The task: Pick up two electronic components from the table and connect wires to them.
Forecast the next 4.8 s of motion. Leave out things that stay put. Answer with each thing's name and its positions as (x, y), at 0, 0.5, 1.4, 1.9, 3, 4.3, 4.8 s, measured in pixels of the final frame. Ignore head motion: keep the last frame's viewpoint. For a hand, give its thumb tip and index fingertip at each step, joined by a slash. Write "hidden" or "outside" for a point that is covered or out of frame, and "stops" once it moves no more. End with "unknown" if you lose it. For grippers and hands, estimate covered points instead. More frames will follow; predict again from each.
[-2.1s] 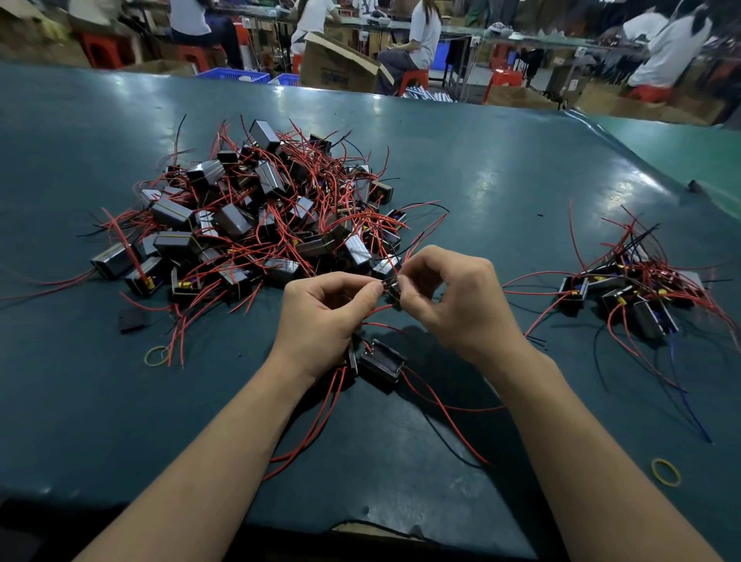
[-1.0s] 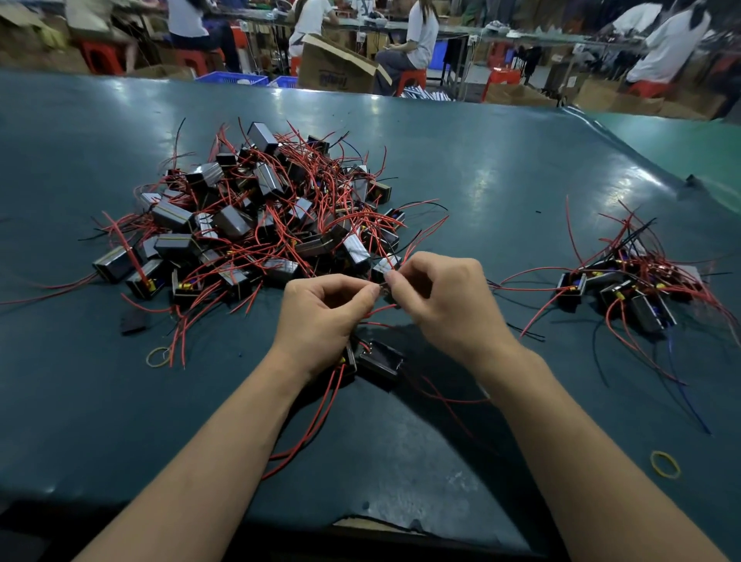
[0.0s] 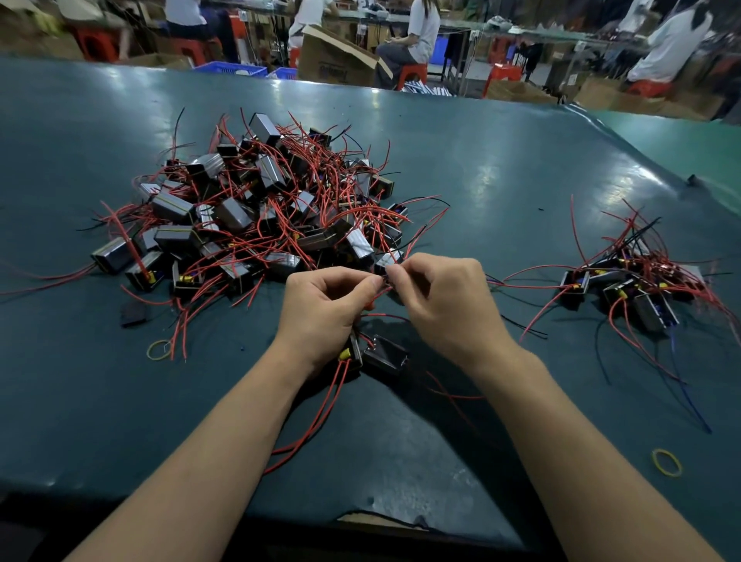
left hand: (380, 278)/(384, 281) (387, 280)/(391, 283) (358, 275)/(367, 258) (387, 277)/(393, 265) (380, 280)/(381, 288) (376, 276)/(380, 280) (379, 287)/(377, 297)
right hand: (391, 265)/(402, 284) (403, 265)/(406, 293) (411, 272)/(430, 286) (403, 267)/(404, 267) (399, 268)/(402, 269) (389, 269)/(388, 274) (392, 271)/(388, 264)

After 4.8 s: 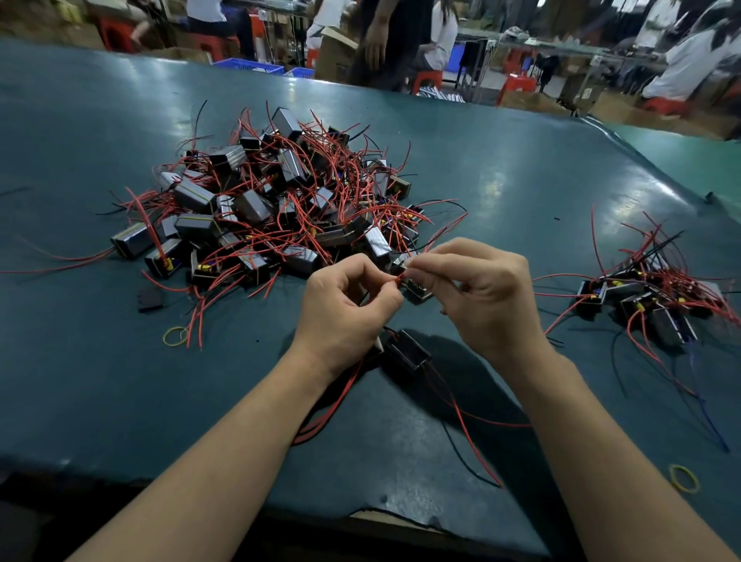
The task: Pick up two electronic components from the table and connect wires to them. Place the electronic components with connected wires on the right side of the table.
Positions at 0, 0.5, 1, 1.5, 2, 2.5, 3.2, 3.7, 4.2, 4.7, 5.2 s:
black electronic module with red wires: (376, 345) (377, 346) (378, 346) (398, 350) (417, 354) (393, 335) hidden hidden hidden hidden hidden
black electronic module with red wires: (408, 351) (403, 353) (407, 351) (409, 350) (439, 356) hidden hidden hidden hidden hidden hidden
black electronic module with red wires: hidden hidden hidden hidden hidden hidden hidden hidden hidden (406, 237) (533, 242)
black electronic module with blue and black wires: (417, 290) (417, 290) (417, 290) (417, 290) (417, 290) (417, 290) (417, 290) (409, 269) (451, 269) (507, 297) hidden
left hand: (397, 285)/(396, 294) (401, 293)/(400, 302) (395, 284)/(399, 292) (406, 292)/(406, 298) (380, 259)/(392, 264) (288, 231)/(312, 235) (354, 250)/(368, 260) (372, 279)/(359, 246) (349, 266)/(327, 239) (396, 271)/(407, 249) (451, 334)/(456, 275)
right hand: (411, 269)/(408, 262) (409, 274)/(421, 297) (420, 280)/(412, 247) (421, 270)/(429, 302) (481, 254)/(485, 274) (354, 336)/(406, 304) (522, 244)/(540, 259) (380, 274)/(392, 252) (427, 268)/(443, 248) (391, 290)/(420, 217) (516, 218)/(521, 212)

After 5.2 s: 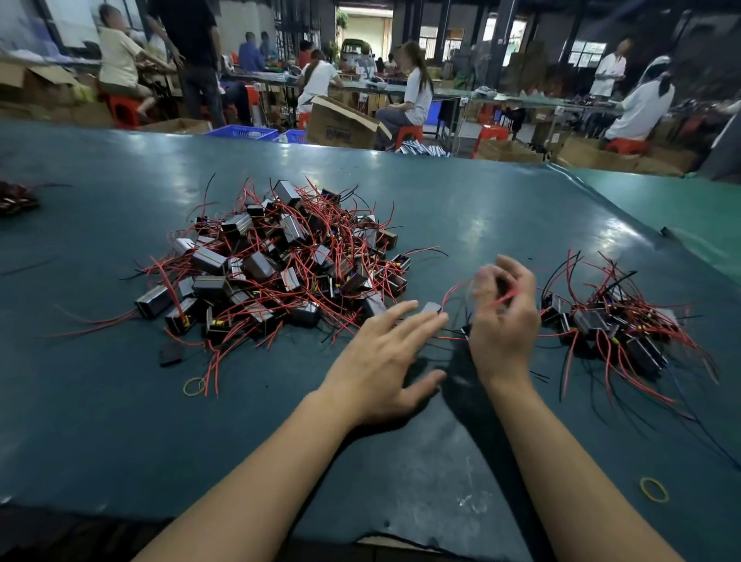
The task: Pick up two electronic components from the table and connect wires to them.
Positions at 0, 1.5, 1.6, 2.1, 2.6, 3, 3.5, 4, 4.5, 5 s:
black electronic module with red wires: (500, 287) (482, 304) (459, 308) (435, 324) (441, 339) (443, 338) (442, 347) (436, 370) (424, 373) (419, 385)
black electronic module with red wires: hidden (368, 279) (368, 279) (368, 288) (385, 301) (393, 307) (395, 322) (397, 357) (395, 352) (391, 357)
left hand: (439, 370)/(440, 318) (426, 340)/(399, 296) (424, 341)/(407, 305) (372, 296)/(358, 277) (385, 314)/(373, 292) (414, 315)/(383, 287) (397, 323)/(398, 302) (400, 315)/(399, 308) (383, 311)/(389, 297) (406, 322)/(406, 286)
right hand: (483, 268)/(488, 263) (446, 282)/(457, 293) (427, 312)/(443, 289) (417, 333)/(417, 307) (439, 325)/(478, 284) (447, 292)/(440, 300) (442, 300)/(442, 292) (432, 303)/(436, 302) (432, 308)/(432, 302) (424, 310)/(423, 306)

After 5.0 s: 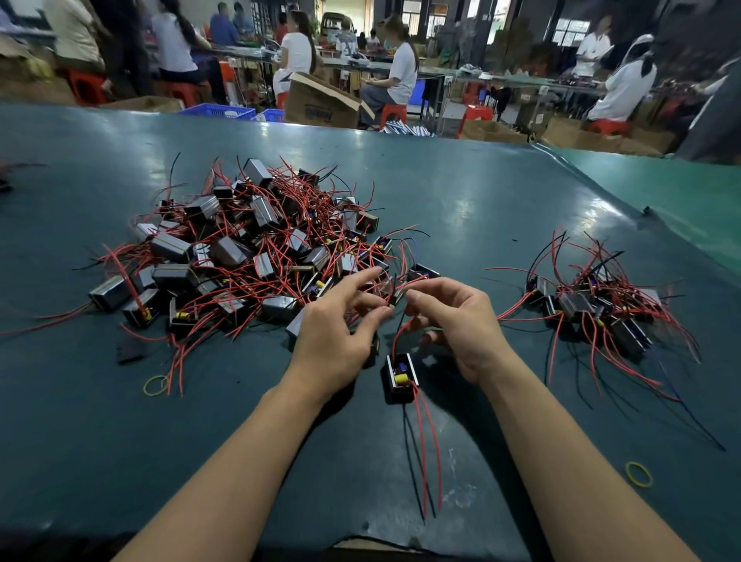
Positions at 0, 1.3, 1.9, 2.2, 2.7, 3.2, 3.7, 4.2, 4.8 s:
black electronic module with red wires: (401, 375) (384, 368) (375, 367) (378, 367) (370, 367) (371, 366) (370, 372) stops
left hand: (386, 309)/(385, 271) (394, 313)/(398, 301) (382, 311)/(386, 308) (389, 313)/(390, 313) (382, 303)/(385, 301) stops
right hand: (405, 296)/(404, 292) (399, 289)/(405, 292) (422, 277)/(415, 295) (398, 295)/(405, 302) (422, 279)/(425, 292) (397, 301)/(397, 296) (396, 298)/(397, 306) (392, 305)/(390, 305) (391, 301)/(392, 303)

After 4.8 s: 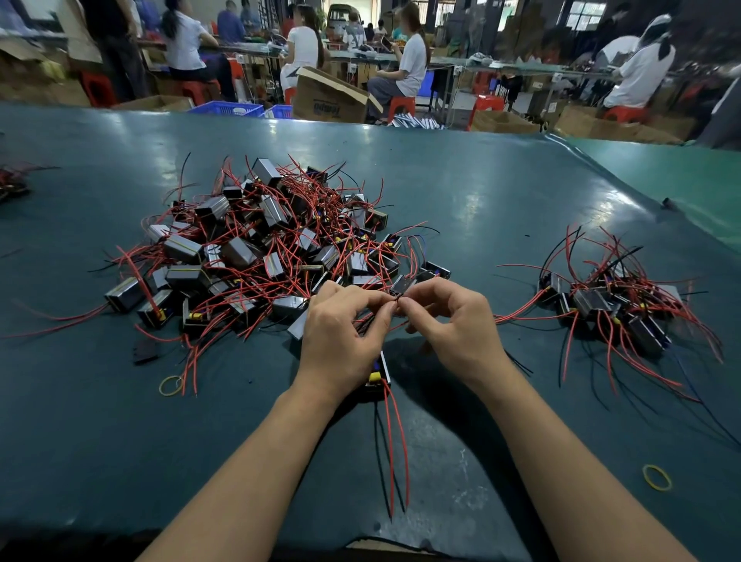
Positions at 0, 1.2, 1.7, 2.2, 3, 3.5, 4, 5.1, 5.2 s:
black electronic module with red wires: (377, 372) (377, 370) (377, 371) (372, 376) (372, 385) (375, 387) (374, 382) (375, 373) (374, 370)
left hand: (392, 303)/(390, 301) (390, 306)/(391, 305) (388, 308)/(388, 312) (384, 305)/(385, 311) (389, 317)/(391, 321) (396, 319)/(395, 323) (390, 312)/(390, 316) (386, 305)/(388, 306) (382, 301)/(386, 301)
right hand: (400, 300)/(401, 302) (407, 293)/(408, 296) (410, 289)/(411, 293) (403, 293)/(404, 296) (397, 301)/(397, 309) (408, 311)/(407, 327) (400, 299)/(413, 317) (398, 288)/(405, 308) (387, 299)/(394, 301)

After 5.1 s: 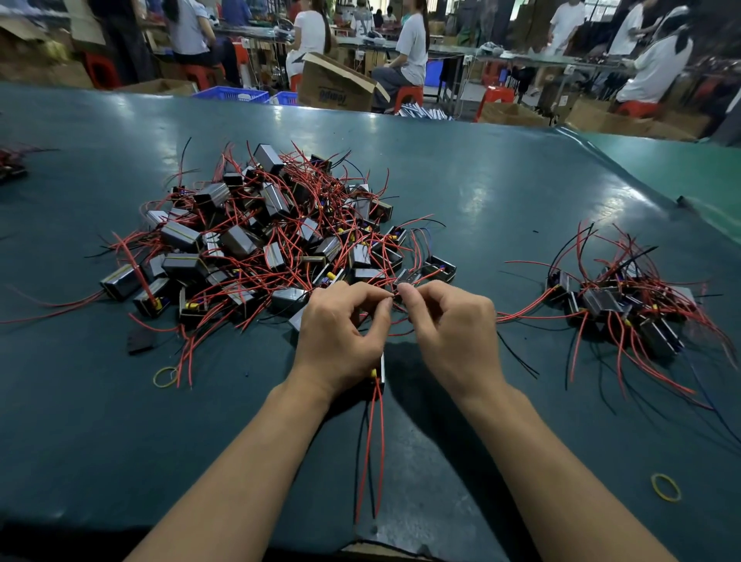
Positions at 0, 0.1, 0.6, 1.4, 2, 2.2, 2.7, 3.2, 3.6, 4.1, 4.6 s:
black electronic module with red wires: (375, 370) (374, 367) (375, 368) (377, 363) (359, 375) (369, 374) (426, 379) stops
black electronic module with red wires: hidden hidden hidden (351, 319) (355, 342) (356, 349) (393, 361) (380, 354) (378, 356) (375, 355) hidden
left hand: (389, 300)/(391, 301) (385, 296)/(388, 296) (386, 299)/(392, 298) (373, 303)/(379, 299) (342, 298)/(347, 303) (336, 285)/(343, 294) (389, 309)/(373, 326) (370, 301)/(369, 275) (342, 289)/(337, 255) (328, 282)/(324, 256) (434, 332)/(430, 324)
right hand: (402, 283)/(408, 304) (390, 294)/(397, 296) (413, 296)/(405, 282) (416, 290)/(415, 320) (409, 311)/(402, 294) (424, 312)/(418, 281) (447, 306)/(432, 278) (441, 298)/(433, 271) (437, 307)/(427, 273) (441, 316)/(432, 278) (440, 309)/(433, 278)

